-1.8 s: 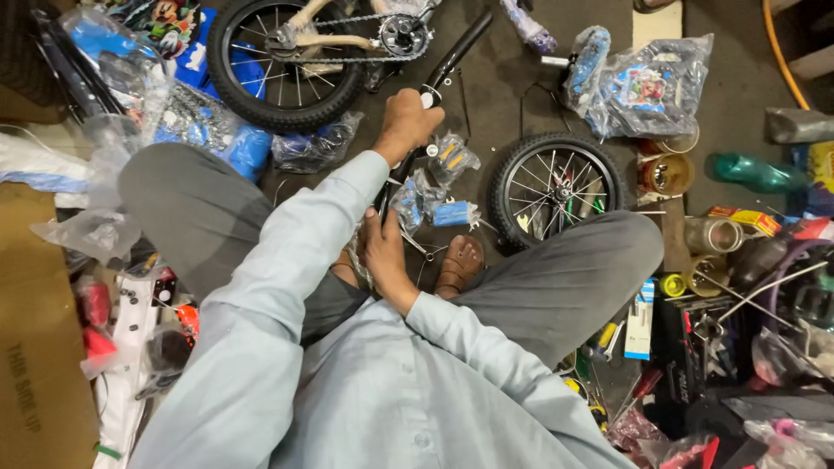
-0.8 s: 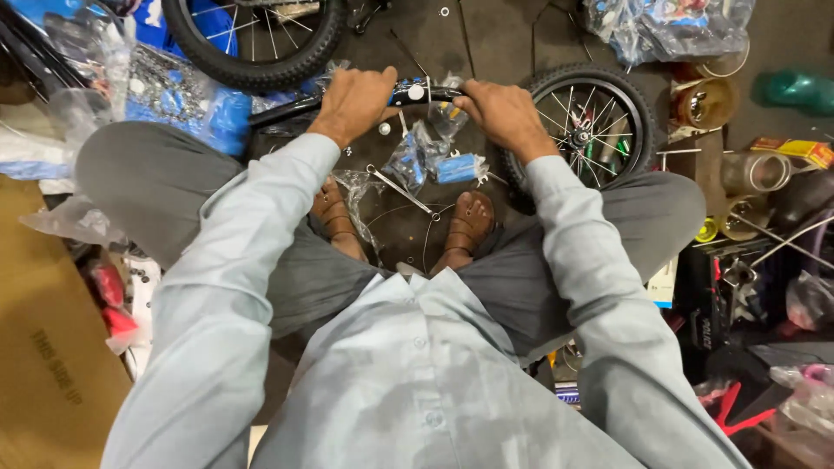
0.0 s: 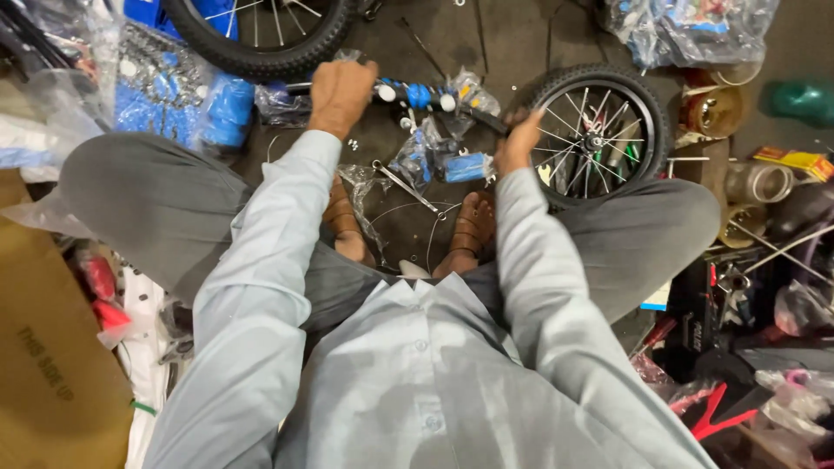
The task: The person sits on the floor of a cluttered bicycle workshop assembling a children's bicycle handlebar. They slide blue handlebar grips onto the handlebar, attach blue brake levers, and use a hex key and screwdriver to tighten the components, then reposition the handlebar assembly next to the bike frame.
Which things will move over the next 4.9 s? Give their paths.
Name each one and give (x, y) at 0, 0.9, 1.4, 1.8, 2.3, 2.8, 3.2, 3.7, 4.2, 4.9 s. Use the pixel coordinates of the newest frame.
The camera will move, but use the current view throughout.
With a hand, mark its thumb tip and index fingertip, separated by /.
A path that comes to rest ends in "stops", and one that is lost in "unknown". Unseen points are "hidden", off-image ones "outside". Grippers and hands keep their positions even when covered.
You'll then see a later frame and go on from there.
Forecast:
black handlebar with patterned pad: (404, 95) (398, 69) (390, 90) (383, 86) (394, 90) stops
blue and black brake lever: hidden hidden hidden hidden (454, 94) (448, 146) (444, 218) (487, 118) (444, 85) (459, 119)
blue and black brake lever: hidden hidden hidden hidden (430, 128) (438, 121) (420, 206) (457, 120) (410, 83) (449, 79)
clear plastic brake lever bag: (417, 156) (442, 146) (457, 157) (446, 125) (437, 108) (445, 132) (433, 205) (473, 123) (447, 113) (418, 90)
left hand: (364, 73)/(365, 72) (352, 85)/(358, 68) (363, 116)/(345, 89) (372, 72)/(354, 69) (416, 78)/(424, 69) (427, 95)/(438, 105) (386, 56)/(392, 80) (445, 115)/(434, 85) (423, 86)/(421, 72) (385, 50)/(390, 56)
right hand: (538, 107)/(525, 105) (434, 155)/(437, 133) (462, 171)/(461, 154) (467, 150)/(467, 129) (472, 126)/(462, 91) (469, 93)/(454, 117) (417, 165)/(412, 185) (521, 102)/(509, 85) (448, 153)/(446, 139) (471, 120)/(490, 74)

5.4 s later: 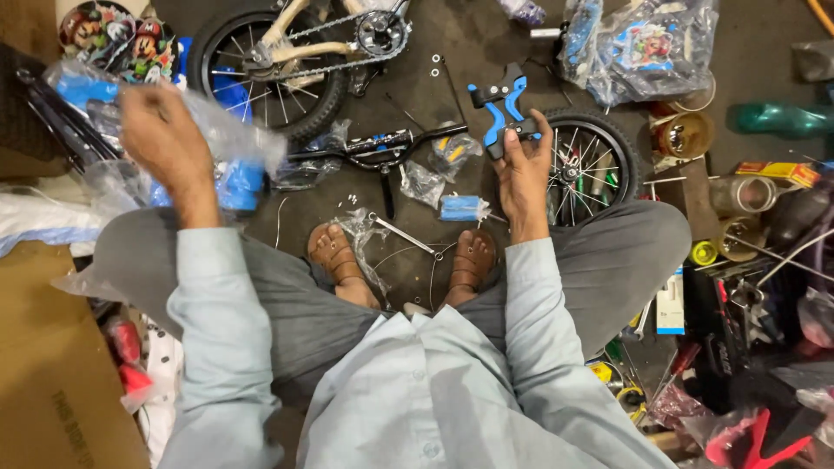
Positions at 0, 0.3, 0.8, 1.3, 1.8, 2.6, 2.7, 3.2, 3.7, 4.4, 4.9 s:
black handlebar with patterned pad: (378, 150) (378, 150) (378, 150) (378, 150) (378, 150) (378, 150) (378, 150) (378, 150) (363, 163) (335, 171) (337, 176)
blue and black brake lever: (502, 130) (476, 140) (393, 172) (390, 172) (436, 200) (470, 145) (475, 134) (477, 120) (492, 129) (496, 131) (480, 138)
blue and black brake lever: (508, 94) (484, 104) (403, 133) (386, 125) (344, 103) (400, 183) (412, 187) (420, 203) (412, 211) stops
clear plastic brake lever bag: (228, 130) (213, 166) hidden hidden hidden hidden hidden hidden hidden hidden hidden
left hand: (165, 80)/(165, 92) (300, 159)/(295, 136) (396, 135)/(381, 106) (382, 130)/(370, 111) (345, 116)/(360, 125) (398, 195)/(408, 204) (406, 203)/(413, 214) (407, 216)/(405, 215) (419, 167)/(421, 156) (391, 171)/(394, 154) (397, 172)/(395, 158)
right hand: (511, 131)/(534, 111) (488, 145)/(509, 117) (420, 176)/(416, 149) (419, 184)/(413, 158) (431, 190)/(430, 178) (466, 158)/(476, 149) (469, 153)/(479, 145) (474, 141)/(481, 135) (486, 145)/(485, 129) (502, 155)/(492, 134) (477, 151)/(478, 138)

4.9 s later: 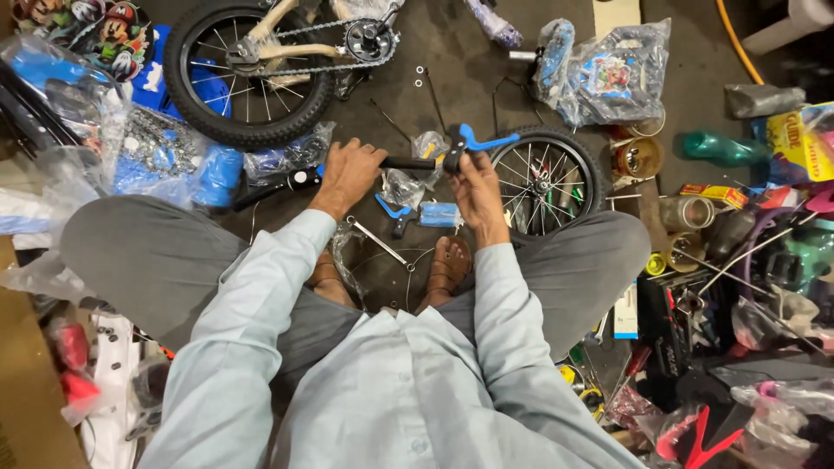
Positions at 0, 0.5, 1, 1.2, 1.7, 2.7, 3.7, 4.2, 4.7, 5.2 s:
black handlebar with patterned pad: (323, 172) (324, 180) (339, 188) (338, 184) (345, 182) (412, 145) (393, 156) (383, 149) (386, 159) (384, 164)
blue and black brake lever: (467, 143) (454, 145) (436, 150) (434, 151) (437, 147) (411, 56) (404, 50) (401, 43) (413, 53) (419, 59)
pliers with dark red handles: hidden hidden hidden hidden hidden (488, 297) (610, 207) (526, 131) (421, 94) (426, 113)
left hand: (383, 172)/(381, 158) (387, 175)/(385, 159) (438, 190)/(405, 168) (437, 188)/(403, 172) (436, 181)/(411, 168) (411, 97)/(409, 110) (404, 102)/(410, 117) (396, 97)/(407, 113) (379, 114)/(407, 134) (384, 115)/(405, 132)
right hand: (463, 155)/(464, 143) (455, 156)/(451, 146) (438, 165)/(435, 146) (437, 164)/(434, 145) (437, 164)/(434, 150) (525, 299)/(529, 299) (617, 190)/(605, 187) (542, 137)/(527, 121) (443, 140)/(432, 92) (455, 166)/(441, 108)

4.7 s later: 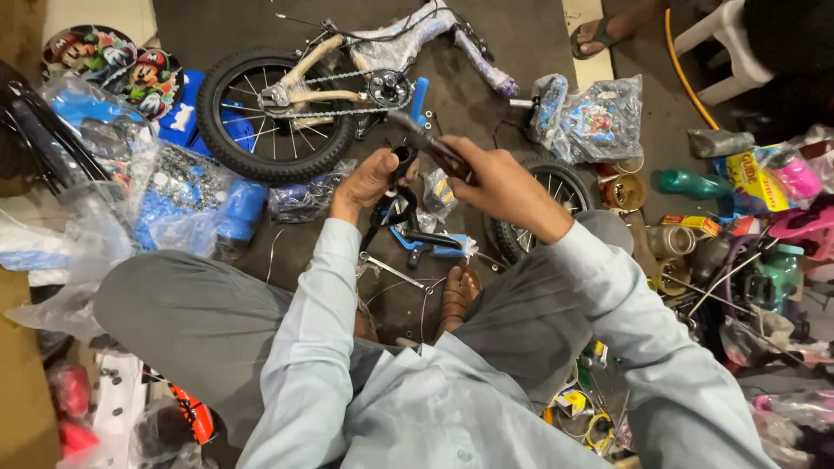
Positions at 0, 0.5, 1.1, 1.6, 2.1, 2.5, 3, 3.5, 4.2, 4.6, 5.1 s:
black handlebar with patterned pad: (395, 202) (392, 206) (397, 210) (402, 213) (389, 215) (383, 214) (379, 214) (382, 218) (332, 197) (324, 212) (312, 213)
blue and black brake lever: (417, 107) (421, 112) (434, 119) (437, 118) (406, 119) (395, 124) (384, 132) (389, 136) (411, 147) (388, 172) (389, 175)
pliers with dark red handles: (430, 143) (435, 160) (426, 145) (427, 160) (409, 164) (512, 89) (415, 128) (405, 173) (467, 183) (464, 197) (464, 197)
clear plastic grip bag: (453, 246) (453, 246) (453, 246) (453, 246) (453, 246) (453, 246) (453, 246) (453, 246) (453, 246) (435, 239) (435, 237)
blue handlebar grip: (451, 240) (451, 240) (451, 240) (451, 240) (451, 240) (451, 240) (451, 240) (451, 240) (451, 240) (432, 235) (432, 234)
blue handlebar grip: (450, 251) (450, 251) (450, 251) (450, 251) (450, 251) (450, 251) (450, 251) (450, 251) (450, 251) (430, 246) (431, 244)
left hand: (388, 160)/(409, 177) (391, 161)/(407, 176) (407, 168)/(418, 180) (432, 181)/(416, 189) (406, 185)/(398, 189) (405, 188)/(398, 190) (403, 191)/(397, 192) (403, 192)/(396, 192) (398, 177)/(386, 174) (370, 204)/(361, 199) (374, 208)/(358, 195)
right hand: (449, 183)/(439, 141) (461, 207)/(449, 156) (449, 193)/(441, 138) (456, 202)/(449, 151) (439, 193)/(436, 151) (480, 132)/(525, 75) (435, 178)/(437, 124) (431, 204)/(422, 161) (470, 205)/(474, 191) (431, 245)/(428, 234) (430, 249)/(435, 239)

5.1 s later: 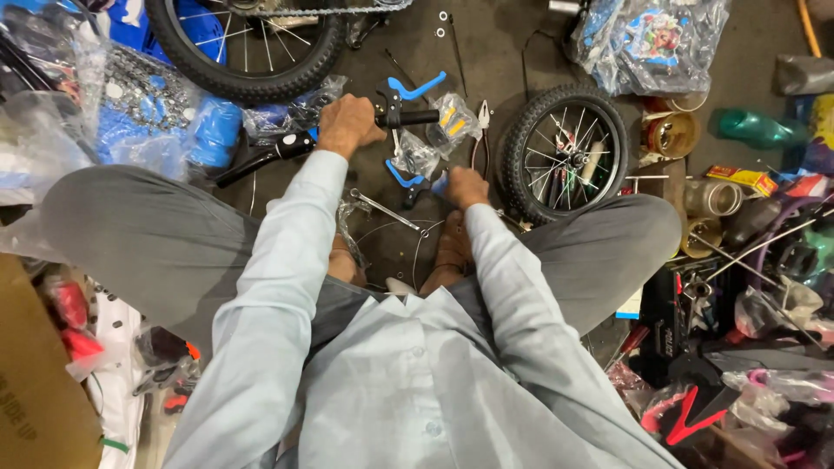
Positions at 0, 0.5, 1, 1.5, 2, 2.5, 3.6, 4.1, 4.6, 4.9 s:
black handlebar with patterned pad: (310, 137) (309, 125) (337, 140) stops
blue and black brake lever: (401, 96) (386, 75) (419, 88) stops
clear plastic grip bag: (444, 186) (452, 183) (477, 177) (461, 180) (458, 191) (445, 185) hidden hidden hidden hidden
blue handlebar grip: (442, 182) (440, 177) (464, 166) (450, 169) (445, 186) (430, 187) (543, 153) (530, 161) (469, 130) (459, 129)
blue handlebar grip: (440, 191) (462, 175) (486, 164) (467, 170) (463, 182) (445, 177) (562, 180) (581, 196) (587, 176) (575, 174)
left hand: (382, 136)/(365, 118) (367, 123)/(351, 93) (452, 161)/(451, 105) (437, 140)/(432, 120) (414, 118)/(414, 117) (407, 115)/(411, 117) (239, 45)/(179, 12) (460, 127)/(459, 122) (427, 121)/(413, 84) (426, 120)/(408, 87)
right hand: (443, 185)/(450, 174) (454, 157)/(448, 133) (459, 130)/(462, 99) (443, 131)/(451, 106) (429, 161)/(427, 137) (417, 180)/(428, 126) (494, 145)/(505, 112) (479, 159)/(501, 121) (483, 139)/(490, 110) (480, 140)/(484, 113)

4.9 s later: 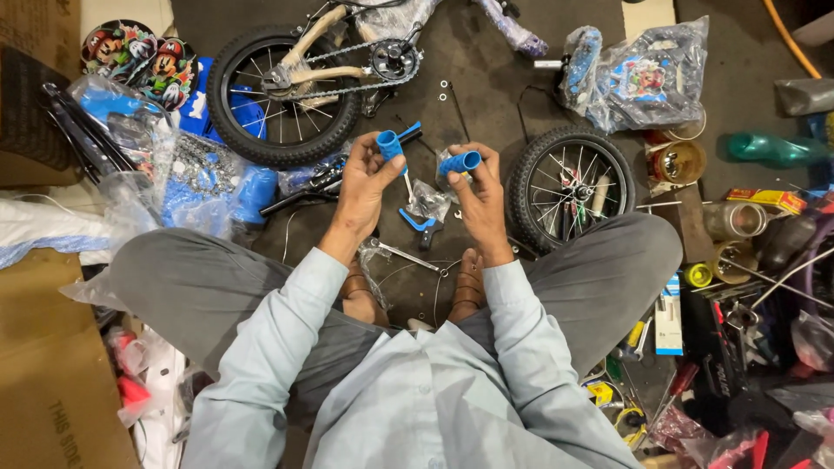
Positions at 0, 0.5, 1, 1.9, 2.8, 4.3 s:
blue and black brake lever: (407, 133) (407, 142) (412, 134) (409, 163) (408, 170) (415, 171)
blue handlebar grip: (390, 147) (388, 165) (394, 163) (387, 194) (385, 198) (394, 199)
blue handlebar grip: (459, 163) (467, 169) (473, 173) (449, 192) (449, 193) (425, 193)
left hand: (401, 161)/(387, 138) (389, 170)/(379, 162) (392, 170)/(386, 153) (378, 186)/(386, 173) (372, 195)/(380, 182) (385, 189)/(387, 185)
right hand: (448, 173)/(449, 151) (461, 170)/(470, 161) (463, 181)/(482, 166) (445, 204)/(442, 183) (443, 206)/(445, 199) (419, 208)/(425, 202)

